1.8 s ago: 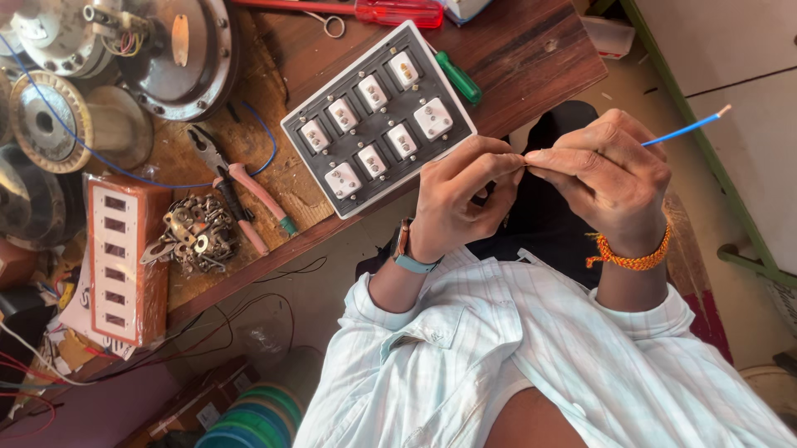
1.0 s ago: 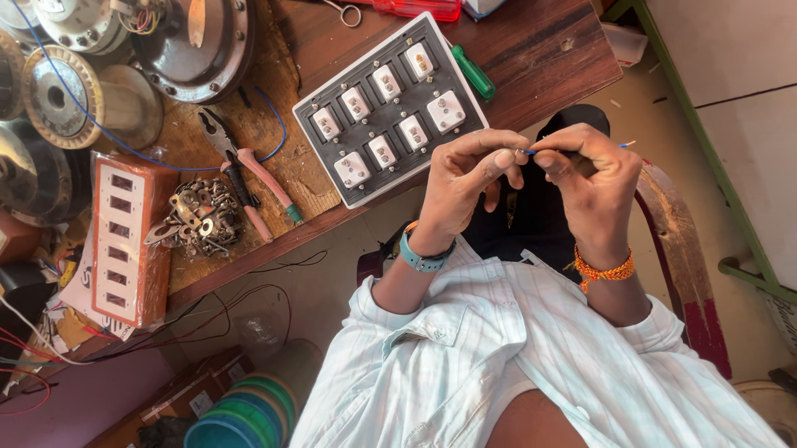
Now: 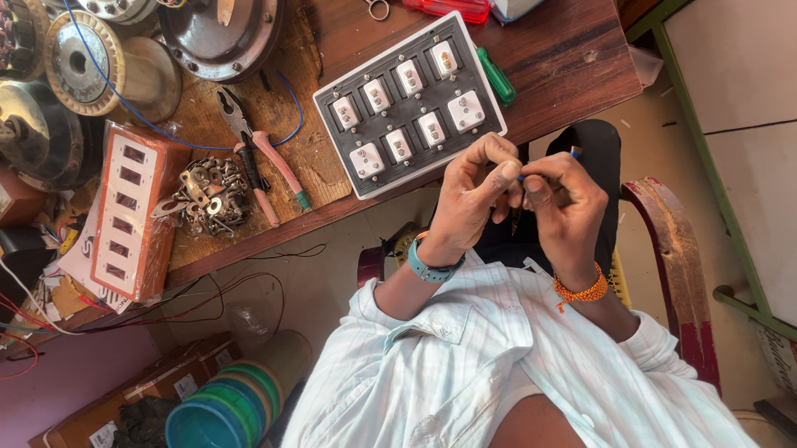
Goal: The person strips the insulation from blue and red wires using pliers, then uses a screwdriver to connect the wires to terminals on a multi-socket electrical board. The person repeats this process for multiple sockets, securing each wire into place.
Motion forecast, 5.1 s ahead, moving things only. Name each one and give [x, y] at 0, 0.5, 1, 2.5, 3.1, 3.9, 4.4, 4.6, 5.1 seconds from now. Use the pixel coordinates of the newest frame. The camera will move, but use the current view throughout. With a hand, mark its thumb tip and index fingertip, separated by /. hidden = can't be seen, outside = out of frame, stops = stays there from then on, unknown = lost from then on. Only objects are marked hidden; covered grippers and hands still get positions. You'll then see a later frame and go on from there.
short blue wire: [550, 167] [364, 187] [345, 210] hidden hidden hidden hidden hidden [463, 131]
green-handled screwdriver: [489, 68] [489, 68] [476, 72] [487, 104] [449, 128] [440, 129] [458, 128] [449, 189] hidden
left hand: [514, 165]/[511, 173] [338, 215]/[346, 197] [351, 187]/[345, 171] [484, 133]/[486, 121] [484, 133]/[484, 124] [486, 137]/[485, 127] [488, 141]/[487, 119] [487, 145]/[484, 126] [487, 132]/[466, 118]
right hand: [527, 177]/[524, 175] [529, 92]/[531, 74] [494, 101]/[485, 67] [548, 83]/[561, 59] [483, 131]/[490, 106] [470, 146]/[480, 106] [469, 150]/[474, 122] [466, 138]/[483, 125] [501, 203]/[508, 189]

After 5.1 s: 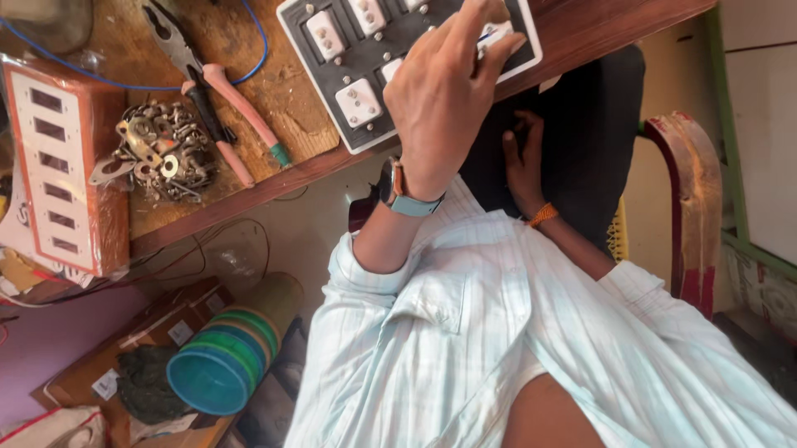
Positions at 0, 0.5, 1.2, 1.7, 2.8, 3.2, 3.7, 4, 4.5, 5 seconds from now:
short blue wire: [488, 34] [499, 21] [442, 75] [469, 195] outside outside outside outside outside outside
green-handled screwdriver: hidden hidden hidden [569, 174] outside outside outside outside outside outside
left hand: [520, 35]/[494, 13] [526, 16]/[513, 9] [475, 68]/[479, 49] [437, 134]/[493, 146] outside outside outside outside outside outside
right hand: [507, 129]/[515, 112] [532, 191]/[515, 183] [516, 192]/[523, 170] [569, 193]/[565, 120] outside outside outside outside outside outside

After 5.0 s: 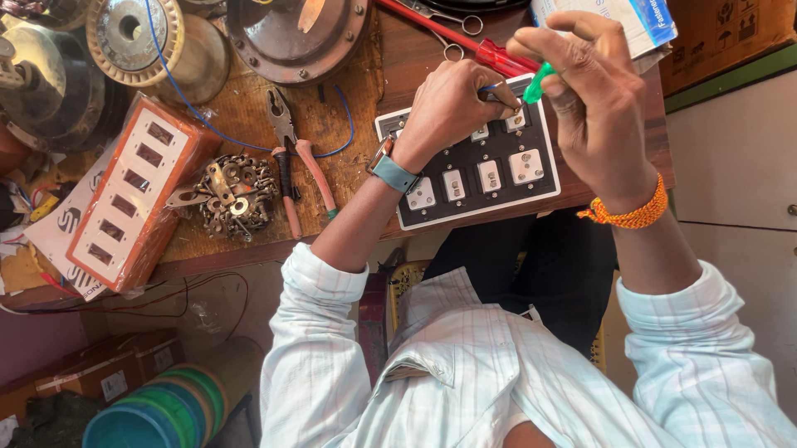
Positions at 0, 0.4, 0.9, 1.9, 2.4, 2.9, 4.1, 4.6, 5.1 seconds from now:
short blue wire: [488, 91] [493, 93] [402, 145] [595, 201] [597, 243] [613, 143] [530, 89] [543, 98] [543, 98]
green-handled screwdriver: [536, 86] [546, 76] [599, 109] [574, 121] [562, 126] [562, 126] [562, 126] [579, 135] [639, 98]
left hand: [508, 114]/[513, 102] [508, 114]/[515, 103] [359, 43]/[391, 87] [524, 171]/[542, 122] [541, 187]/[519, 188] [556, 388]/[565, 354] [472, 184]/[461, 176] [493, 119]/[497, 98] [507, 110]/[521, 89]
right hand: [527, 81]/[526, 54] [543, 87]/[540, 52] [582, 118]/[580, 105] [561, 168]/[564, 151] [538, 201]/[544, 184] [570, 120]/[581, 115] [545, 110]/[545, 102] [578, 143]/[578, 111] [631, 107]/[685, 68]

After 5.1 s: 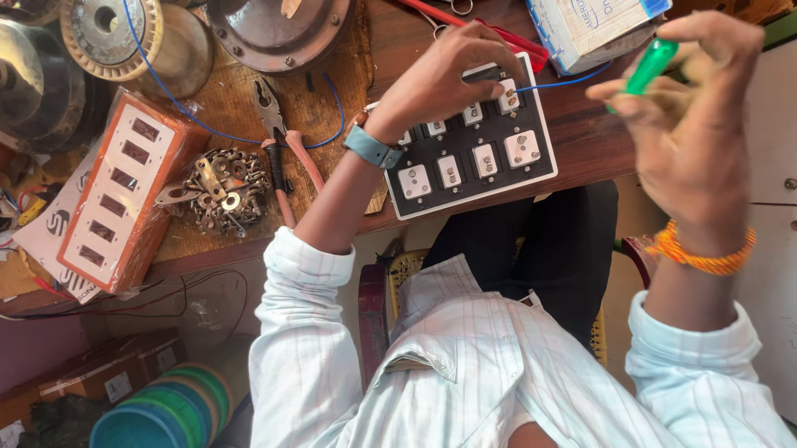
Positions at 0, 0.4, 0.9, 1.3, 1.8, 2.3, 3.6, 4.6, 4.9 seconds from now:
green-handled screwdriver: [639, 80] [567, 58] [556, 58] [559, 61] [539, 84] [536, 74] [530, 77] [536, 68] [627, 40]
left hand: [504, 96]/[518, 74] [506, 102]/[518, 85] [505, 99]/[517, 83] [505, 100]/[517, 84] [506, 100]/[515, 83] [502, 99]/[512, 85] [501, 99]/[513, 82] [493, 93]/[502, 78] [502, 76]/[505, 64]
right hand: [631, 90]/[686, 47] [549, 56]/[599, 1] [546, 58]/[561, 34] [547, 62]/[565, 37] [523, 91]/[522, 53] [507, 92]/[521, 51] [512, 90]/[502, 46] [508, 65]/[529, 42] [579, 56]/[604, 23]

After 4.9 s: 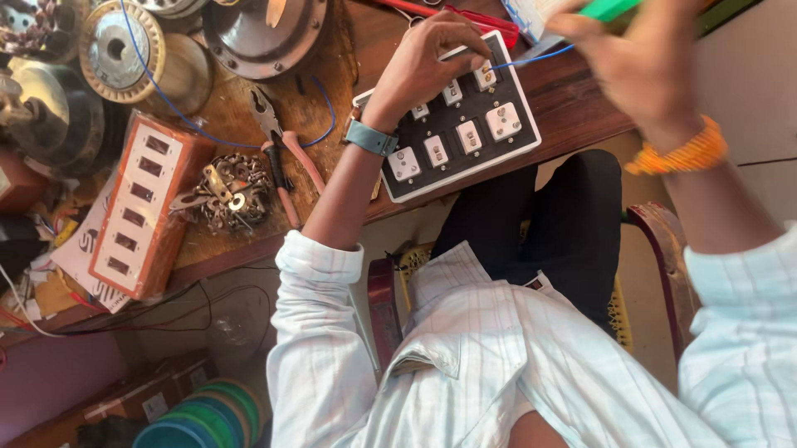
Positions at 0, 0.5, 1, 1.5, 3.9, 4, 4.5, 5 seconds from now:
short blue wire: [540, 57] [540, 57] [553, 80] [562, 91] [526, 102] stops
green-handled screwdriver: [595, 12] [686, 181] [616, 230] [615, 202] [553, 89] stops
long blue wire: [177, 113] [177, 113] [177, 113] [177, 113] [177, 113] [214, 161] [212, 206] [204, 391]
pink-handled pliers: [280, 144] [280, 144] [280, 144] [280, 144] [280, 144] [278, 143] [264, 147] [264, 147]
left hand: [481, 59]/[482, 47] [508, 78]/[516, 47] [556, 87]/[560, 77] [539, 93]/[572, 71] [308, 119]/[310, 108] [304, 114]/[307, 106] unknown
right hand: [548, 27]/outside [694, 172]/[723, 144] [646, 209]/[637, 192] [606, 174]/[592, 152] unknown

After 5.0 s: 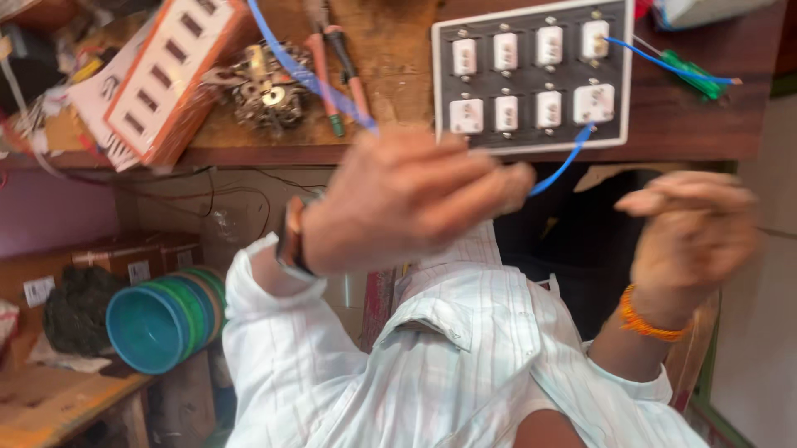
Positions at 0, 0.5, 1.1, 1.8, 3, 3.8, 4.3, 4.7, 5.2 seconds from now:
long blue wire: [342, 106] [391, 151] [383, 73] [397, 50] [139, 114] [2, 150] [3, 124] [111, 105] [42, 149]
pink-handled pliers: [329, 50] [329, 50] [329, 50] [329, 50] [329, 50] [351, 67] [359, 118] [386, 123] [362, 155]
left hand: [500, 191]/[507, 167] [502, 220]/[497, 207] [481, 129]/[481, 119] [479, 120]/[478, 112] [236, 123]/[226, 115] [224, 114]/[215, 105] [297, 114]/[318, 116] [326, 107]/[324, 95] [273, 117]/[266, 109]
right hand: [686, 216]/[679, 190] [558, 211]/[566, 202] [615, 129]/[631, 128] [636, 109]/[643, 114] [329, 144]/[326, 98] [352, 125]/[318, 60] [372, 152]/[344, 124] [361, 180]/[361, 158] [357, 212]/[349, 158]

